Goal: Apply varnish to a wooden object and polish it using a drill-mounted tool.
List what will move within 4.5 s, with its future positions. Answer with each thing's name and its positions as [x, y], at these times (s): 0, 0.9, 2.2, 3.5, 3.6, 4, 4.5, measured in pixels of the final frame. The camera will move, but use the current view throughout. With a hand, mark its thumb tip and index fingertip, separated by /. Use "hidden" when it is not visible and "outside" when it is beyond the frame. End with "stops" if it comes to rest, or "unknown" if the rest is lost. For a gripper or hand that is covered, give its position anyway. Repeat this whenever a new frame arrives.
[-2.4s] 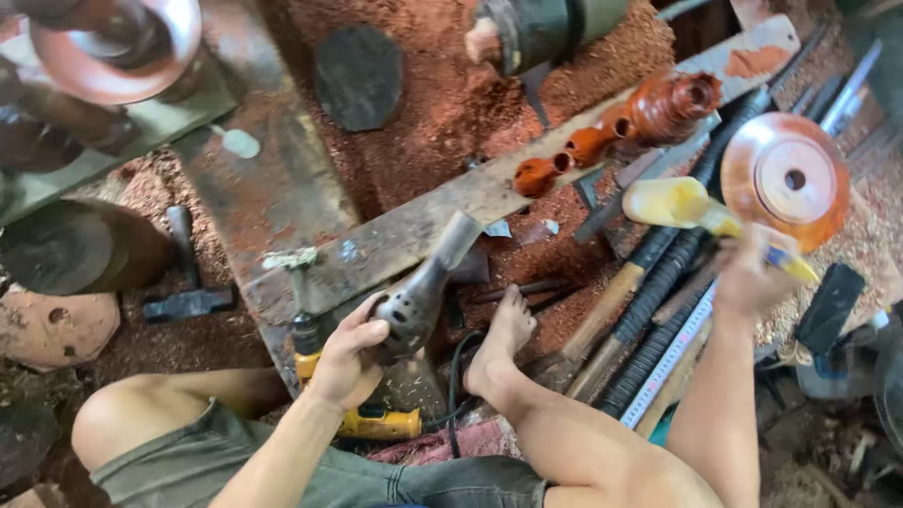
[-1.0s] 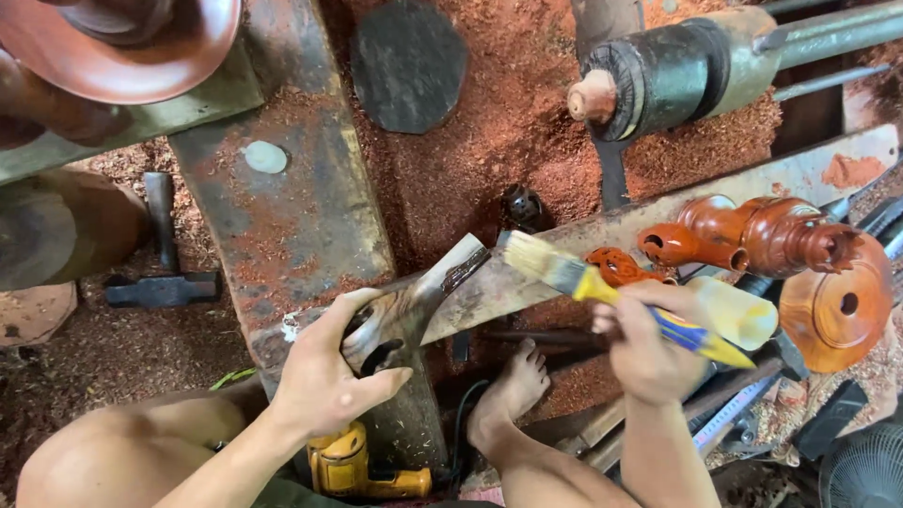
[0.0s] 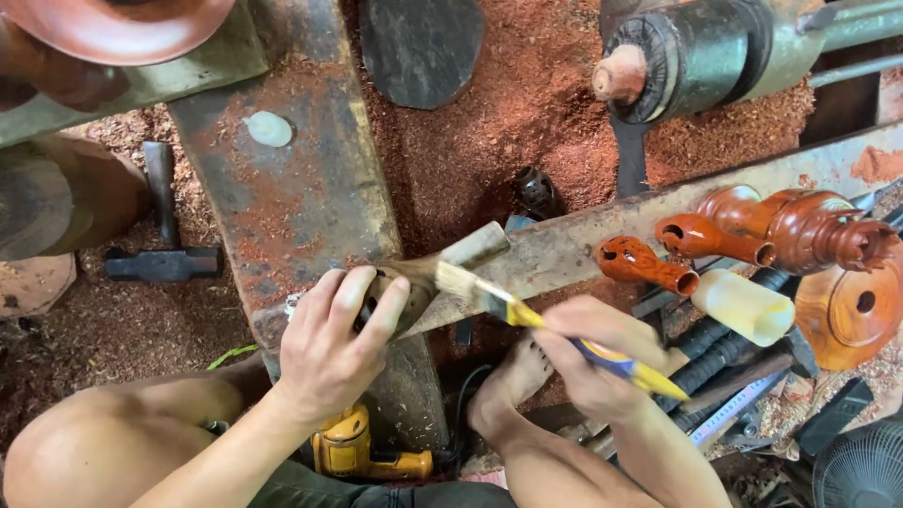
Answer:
yellow and blue paintbrush: [557, 332] [567, 337] [581, 388] [616, 337] [639, 353] [647, 344] [612, 397]
dark perforated wooden vase: [412, 282] [421, 308] [421, 334] [423, 341] [421, 343] [421, 336] [430, 335]
left hand: [368, 316]/[398, 274] [403, 365]/[384, 284] [370, 342]/[401, 315] [384, 356]/[424, 330] [377, 341]/[422, 323] [375, 323]/[433, 338] [383, 323]/[437, 357]
right hand: [561, 329]/[571, 322] [556, 349]/[564, 347] [549, 388]/[600, 388] [615, 339]/[621, 336] [651, 363]/[649, 362] [658, 361]/[670, 348] [611, 417]/[614, 405]

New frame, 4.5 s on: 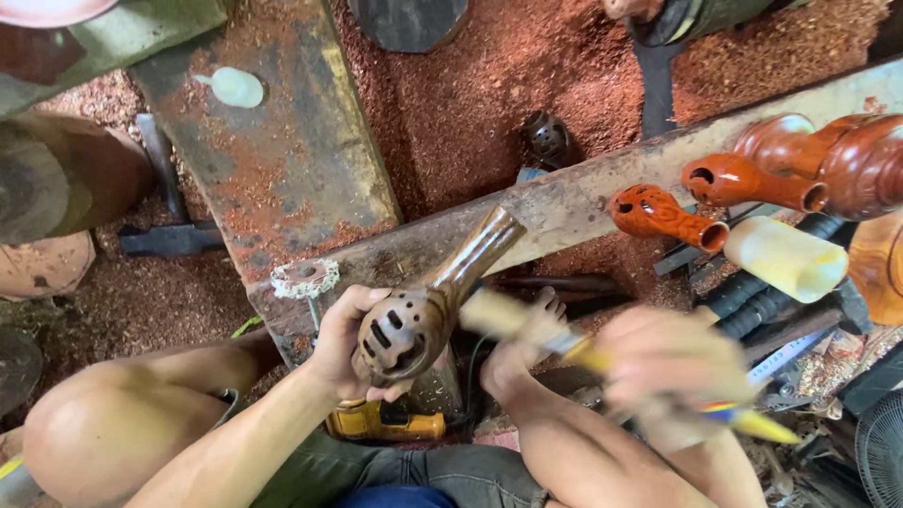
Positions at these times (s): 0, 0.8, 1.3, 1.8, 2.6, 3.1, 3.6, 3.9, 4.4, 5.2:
yellow and blue paintbrush: [621, 367] [705, 315] [640, 342] [639, 350] [643, 371] [605, 312] [604, 370] [691, 339] [850, 481] outside
dark perforated wooden vase: [430, 303] [423, 277] [411, 316] [410, 317] [411, 300] [408, 289] [410, 265] [397, 268] [436, 244] [621, 366]
left hand: [379, 292]/[439, 326] [390, 319]/[380, 236] [396, 339]/[377, 273] [396, 337]/[375, 283] [380, 295]/[347, 277] [383, 288]/[350, 283] [368, 286]/[374, 276] [352, 287]/[359, 276] [435, 314]/[436, 237] [567, 423]/[605, 341]
right hand: [619, 389]/[623, 375] [726, 329]/[717, 329] [687, 336]/[684, 333] [659, 351]/[657, 345] [580, 365]/[601, 338] [614, 298]/[604, 296] [605, 357]/[589, 355] [647, 319]/[651, 312] [808, 472]/[814, 477] outside

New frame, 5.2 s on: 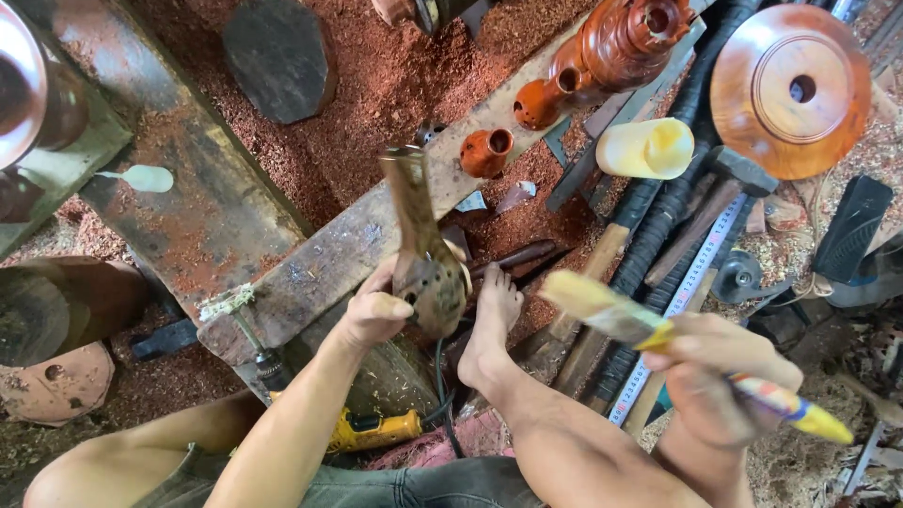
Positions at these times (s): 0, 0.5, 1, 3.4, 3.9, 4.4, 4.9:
yellow and blue paintbrush: [691, 353] [641, 362] [596, 315] [805, 169] [433, 423] [881, 279] [718, 172]
dark perforated wooden vase: [423, 251] [456, 274] [455, 265] [441, 191] stops
dark perforated wooden vase: [429, 134] [429, 134] [429, 134] [210, 298] [275, 479] [324, 429] [437, 357]
left hand: [406, 315]/[452, 253] [440, 340]/[440, 269] [450, 306]/[419, 243] [169, 375]/[237, 262] outside/[307, 434] [312, 502]/[325, 408] [434, 405]/[423, 342]
right hand: [710, 366]/[702, 344] [588, 303]/[600, 318] [541, 263]/[544, 236] [852, 168]/[850, 169] [404, 418]/[399, 417] [794, 266]/[795, 258] [710, 161]/[715, 160]

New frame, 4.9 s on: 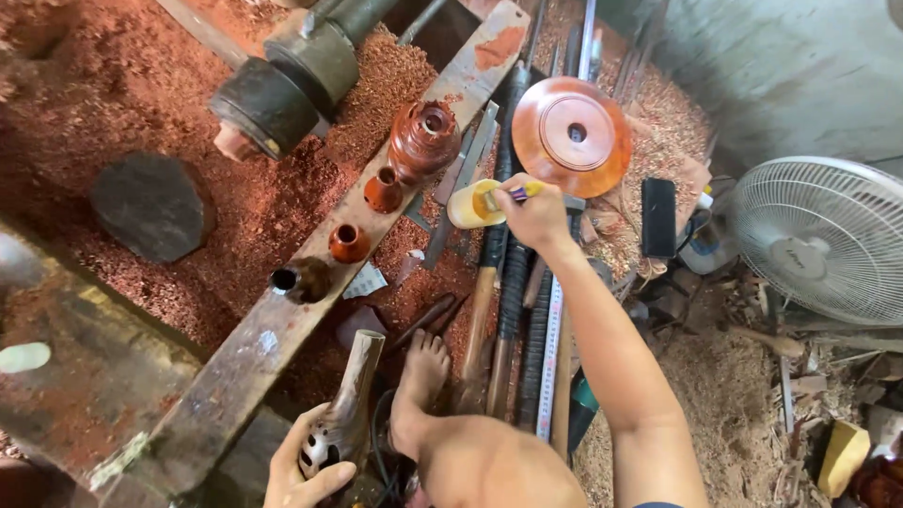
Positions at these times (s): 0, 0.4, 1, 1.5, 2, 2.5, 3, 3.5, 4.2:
yellow and blue paintbrush: [508, 196] [534, 180] [535, 193] [541, 280] [507, 305] [442, 354] [410, 346] [412, 348] [464, 367]
dark perforated wooden vase: [343, 416] [342, 379] [343, 369] [367, 342] [338, 354] [290, 374] [262, 385] [284, 405] [329, 412]
left hand: [347, 461]/[331, 408] [350, 426]/[333, 380] [332, 364]/[343, 364] [393, 395]/[354, 351] [374, 418]/[332, 360] [319, 435]/[286, 380] [298, 439]/[273, 388] [328, 463]/[292, 404] [315, 471]/[353, 424]
right hand: [498, 190]/[503, 188] [517, 172]/[520, 175] [526, 184]/[527, 189] [524, 275]/[532, 279] [491, 310]/[495, 313] [432, 345]/[433, 341] [405, 346]/[406, 341] [399, 355]/[408, 351] [454, 361]/[459, 349]

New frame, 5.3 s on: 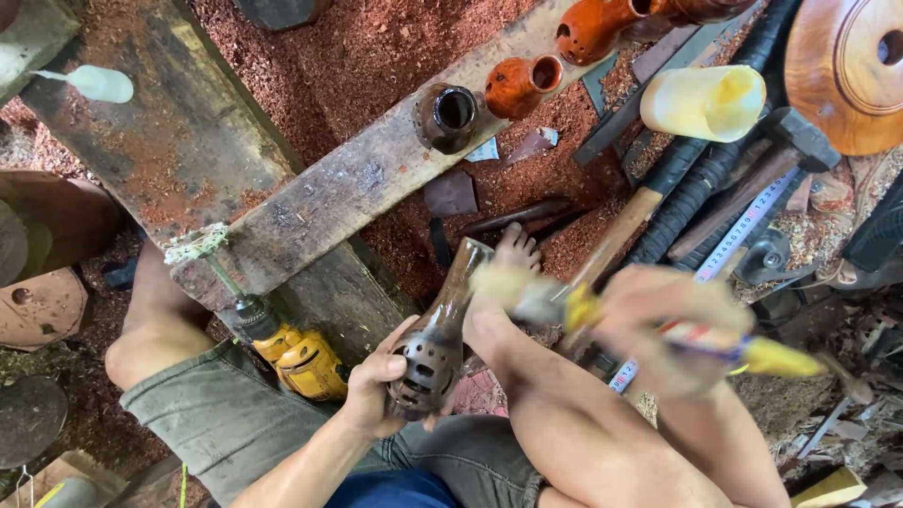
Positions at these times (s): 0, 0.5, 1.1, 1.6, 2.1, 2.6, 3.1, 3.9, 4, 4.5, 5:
yellow and blue paintbrush: [642, 322] [600, 313] [654, 311] [585, 386] [511, 403] [607, 341] [733, 329] [653, 341] [652, 342] [620, 306] [676, 294]
dark perforated wooden vase: [437, 339] [436, 356] [429, 338] [448, 309] [426, 285] [414, 287] [414, 306] [408, 310] [409, 309] [408, 306] [399, 307]
left hand: [402, 362]/[445, 321] [391, 359]/[462, 366] [386, 349]/[454, 362] [441, 379]/[433, 298] [420, 327]/[373, 269] [383, 295]/[384, 281] [403, 303]/[361, 285] [400, 302]/[361, 290] [400, 302]/[360, 290] [396, 298]/[358, 289] [419, 319]/[366, 279]
right hand: [594, 309]/[604, 301] [580, 313]/[592, 305] [648, 329]/[627, 312] [559, 406]/[554, 390] [508, 432]/[505, 406] [569, 322]/[576, 319] [680, 317]/[706, 326] [605, 357]/[610, 330] [592, 357]/[600, 326] [581, 303]/[584, 311] [678, 289]/[652, 288]

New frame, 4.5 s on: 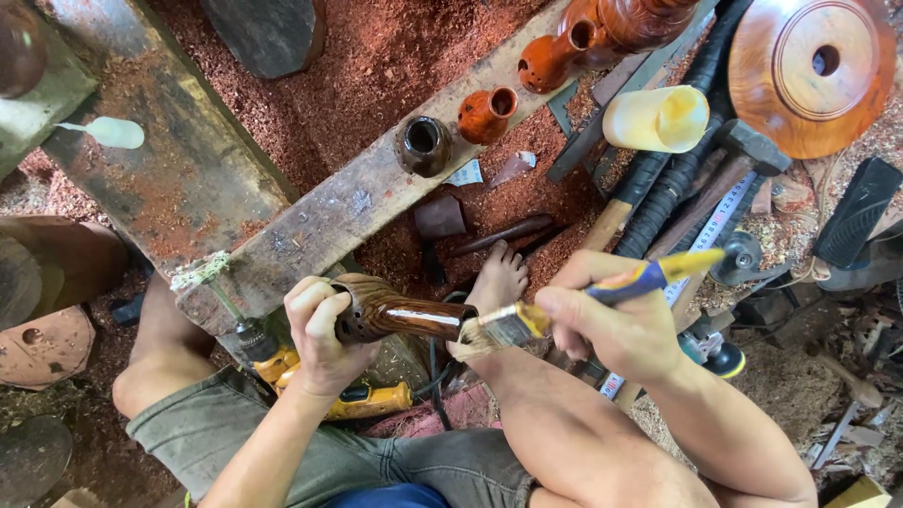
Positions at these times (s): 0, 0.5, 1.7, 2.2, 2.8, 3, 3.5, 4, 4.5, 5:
yellow and blue paintbrush: [586, 303] [631, 288] [634, 324] [499, 344] [592, 300] [481, 392] [659, 280] [666, 273] [790, 256] [725, 115]
dark perforated wooden vase: [392, 313] [386, 315] [390, 310] [389, 318] [389, 320] [395, 314] [343, 240] [376, 191] [348, 179] [348, 179]
left hand: [383, 308]/[343, 297] [406, 328]/[352, 289] [391, 321]/[346, 287] [388, 392]/[398, 296] [334, 366]/[417, 322] [348, 362]/[420, 325] [383, 272]/[343, 217] [404, 206]/[333, 154] [487, 372]/[481, 358] [446, 397]/[440, 376]
right hand: [549, 302]/[554, 310] [632, 283]/[609, 283] [592, 306]/[605, 307] [491, 381]/[481, 342] [535, 309]/[534, 288] [478, 417]/[458, 392] [672, 288]/[663, 282] [680, 272]/[671, 269] [805, 247]/[814, 252] [726, 105]/[733, 100]

